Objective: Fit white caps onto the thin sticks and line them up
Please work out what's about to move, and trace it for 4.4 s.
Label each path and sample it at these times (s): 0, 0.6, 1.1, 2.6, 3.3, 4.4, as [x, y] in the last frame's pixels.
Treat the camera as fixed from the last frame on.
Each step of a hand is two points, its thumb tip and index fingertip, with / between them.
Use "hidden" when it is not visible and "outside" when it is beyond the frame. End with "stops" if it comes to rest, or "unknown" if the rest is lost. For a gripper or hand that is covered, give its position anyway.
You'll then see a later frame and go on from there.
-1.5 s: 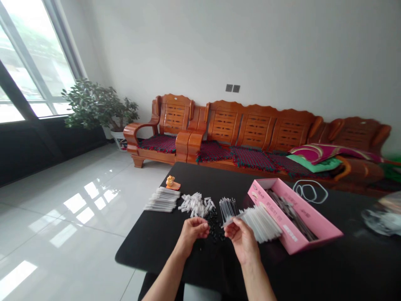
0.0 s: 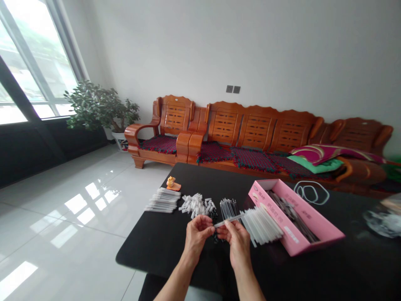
left hand: [216, 227]/[211, 222] [216, 225]/[213, 230] [214, 222]/[212, 230] [214, 223]/[212, 227] [211, 220]/[213, 231] [214, 224]/[213, 233]

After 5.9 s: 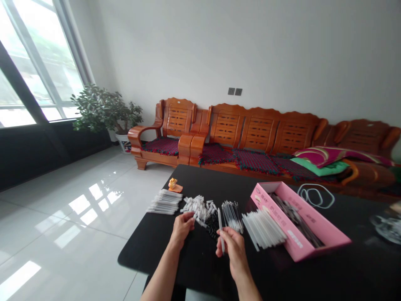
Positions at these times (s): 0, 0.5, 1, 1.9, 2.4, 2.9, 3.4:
translucent white pen barrel: [221, 230] [209, 228] [209, 228] [209, 226] [204, 225] [162, 203] [164, 207]
small white pen cap: [194, 216] [199, 215] [201, 216] [203, 214] [191, 214] hidden hidden
left hand: [197, 217]/[195, 213] [200, 213]/[201, 214] [202, 213]/[202, 215] [203, 209]/[204, 216] [192, 206]/[193, 209] [150, 196]/[151, 199] [153, 198]/[153, 199]
right hand: [220, 229]/[219, 234] [214, 235]/[214, 242] [215, 235]/[215, 242] [212, 229]/[210, 240] [217, 226]/[213, 236] [226, 232]/[222, 236] [237, 232]/[235, 235]

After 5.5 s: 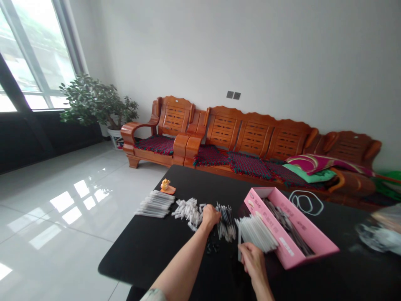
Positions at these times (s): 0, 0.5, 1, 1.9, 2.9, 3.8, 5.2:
translucent white pen barrel: [239, 243] [230, 228] [236, 225] [238, 233] [231, 235] [226, 227] [226, 228]
thin dark pen refill: [219, 219] [210, 234] [212, 242] hidden hidden hidden hidden
small black pen tip: hidden hidden hidden hidden [200, 234] [209, 230] [210, 231]
left hand: [221, 212]/[220, 218] [213, 233]/[214, 237] [212, 244]/[213, 249] [190, 216]/[192, 216] [197, 238]/[199, 239] [210, 232]/[208, 231] [210, 228]/[209, 238]
right hand: [240, 244]/[240, 253] [229, 230]/[229, 227] [230, 226]/[232, 225] [235, 233]/[237, 231] [228, 235]/[229, 233] [222, 227]/[224, 226] [221, 228]/[222, 227]

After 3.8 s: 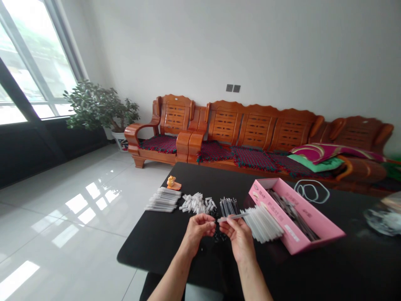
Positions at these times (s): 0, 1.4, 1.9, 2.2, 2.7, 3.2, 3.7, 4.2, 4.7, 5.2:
left hand: [217, 223]/[214, 222] [217, 218]/[216, 228] [215, 217]/[216, 230] [217, 220]/[215, 224] [216, 219]/[216, 224] [216, 220]/[215, 231] [217, 222]/[215, 229] [217, 222]/[215, 229] [211, 220]/[210, 221] [190, 208]/[191, 203]
right hand: [228, 218]/[230, 217] [226, 218]/[228, 217] [226, 219]/[229, 218] [226, 219]/[229, 219] [226, 219]/[228, 220] [226, 220]/[228, 221] [226, 220]/[228, 221] [225, 220]/[228, 221] [227, 221]/[230, 222] [228, 224]/[231, 225]

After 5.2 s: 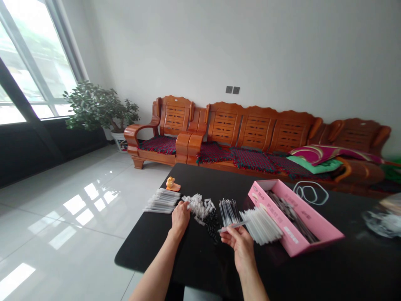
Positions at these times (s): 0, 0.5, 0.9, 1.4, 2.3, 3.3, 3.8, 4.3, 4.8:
translucent white pen barrel: [232, 227] [220, 229] [209, 226] [210, 224] [210, 223] [158, 202] [160, 206] [160, 203] hidden
small white pen cap: [187, 204] [191, 208] [198, 210] [203, 211] [204, 212] hidden hidden hidden hidden
left hand: [189, 209]/[190, 204] [195, 205]/[193, 206] [199, 206]/[197, 208] [206, 209]/[204, 209] [205, 208]/[205, 211] [144, 196]/[144, 197] [147, 201]/[148, 201] [147, 203]/[148, 200] [154, 200]/[156, 197]
right hand: [227, 226]/[230, 227] [219, 226]/[216, 232] [213, 229]/[210, 238] [214, 228]/[211, 236] unknown

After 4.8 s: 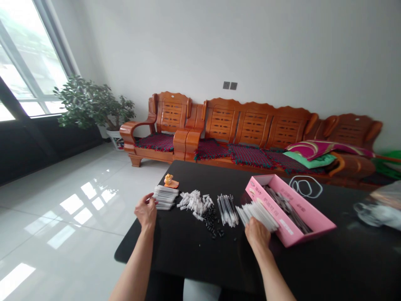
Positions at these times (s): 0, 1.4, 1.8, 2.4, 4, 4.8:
translucent white pen barrel: [243, 217] hidden hidden [230, 209] [236, 209] [242, 213]
thin dark pen refill: hidden [221, 210] [219, 202] [211, 221] hidden hidden
left hand: [152, 197]/[154, 194] [219, 205]/[218, 204] [218, 201]/[218, 203] [211, 222]/[211, 223] unknown

